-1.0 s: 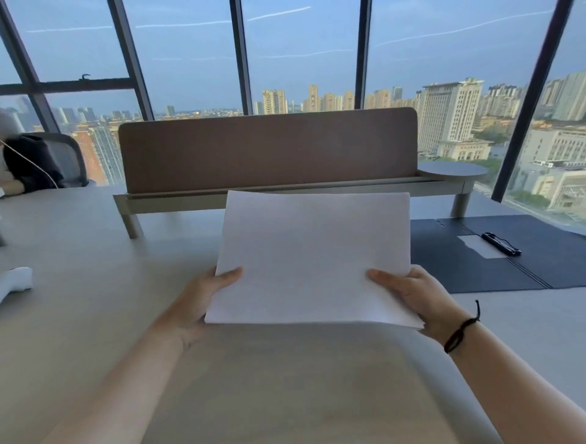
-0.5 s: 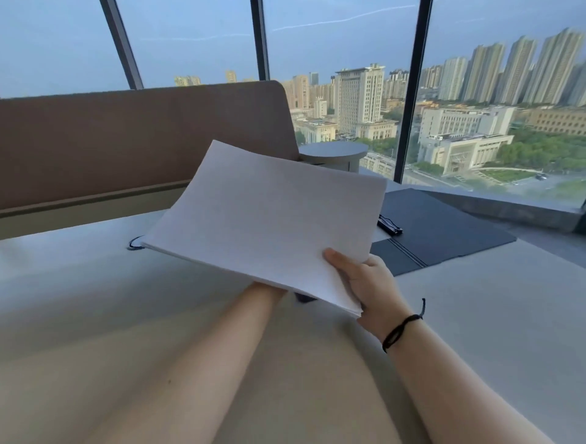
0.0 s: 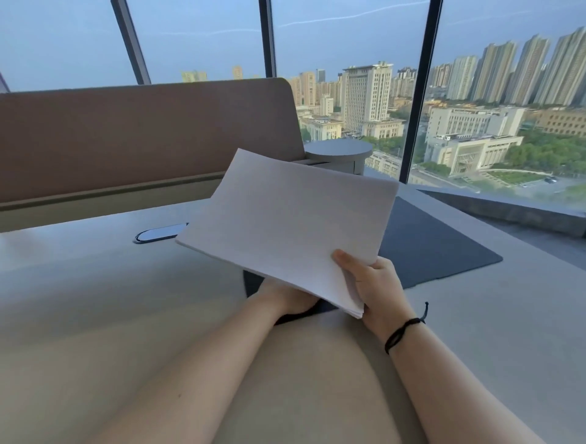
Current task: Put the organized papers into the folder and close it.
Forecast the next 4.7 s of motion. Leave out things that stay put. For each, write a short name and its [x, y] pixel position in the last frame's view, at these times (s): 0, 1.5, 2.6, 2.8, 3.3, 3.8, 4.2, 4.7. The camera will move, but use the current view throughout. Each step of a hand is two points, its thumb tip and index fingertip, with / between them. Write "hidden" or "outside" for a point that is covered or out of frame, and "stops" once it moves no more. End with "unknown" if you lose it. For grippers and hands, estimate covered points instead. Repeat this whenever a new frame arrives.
stack of white papers: [295, 227] outside [115, 358] [82, 393] [98, 365] [68, 376] [67, 398] [102, 387]
black clip folder: [389, 252] [88, 399] [88, 382] [67, 395] [67, 395] [33, 416] [25, 423] [18, 426]
left hand: [315, 289]/[310, 285] outside/[26, 331] [23, 371]/[28, 358] [11, 360]/[6, 377] [95, 336]/[63, 357] [51, 350]/[42, 383] [59, 357]/[56, 379] [75, 359]/[42, 378]
right hand: [334, 257]/[334, 257] [177, 303]/[164, 318] [224, 309]/[217, 316] [204, 329]/[208, 336] [214, 316]/[214, 322] [197, 320]/[189, 334] [194, 331]/[187, 342] [222, 315]/[229, 341]

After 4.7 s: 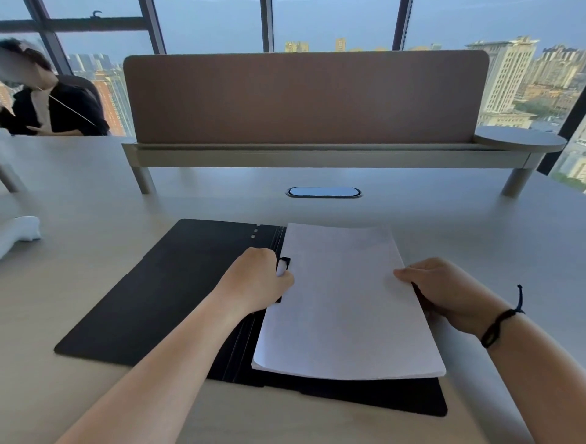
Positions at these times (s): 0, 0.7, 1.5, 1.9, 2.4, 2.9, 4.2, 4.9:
black clip folder: [252, 307] [257, 305] [258, 295] [259, 294] [258, 291] [261, 286] [363, 280] [584, 256]
left hand: [282, 273]/[266, 279] [283, 269]/[268, 283] [282, 269]/[282, 261] [208, 278]/[178, 267] [188, 282]/[144, 274] [290, 199]/[272, 163] [349, 284]/[335, 261] [562, 259]/[555, 256]
right hand: [397, 274]/[400, 298] [395, 271]/[390, 277] [335, 295]/[340, 273] [323, 311]/[321, 285] [315, 321]/[323, 295] [315, 327]/[330, 316] [357, 294]/[356, 287] [569, 250]/[577, 264]

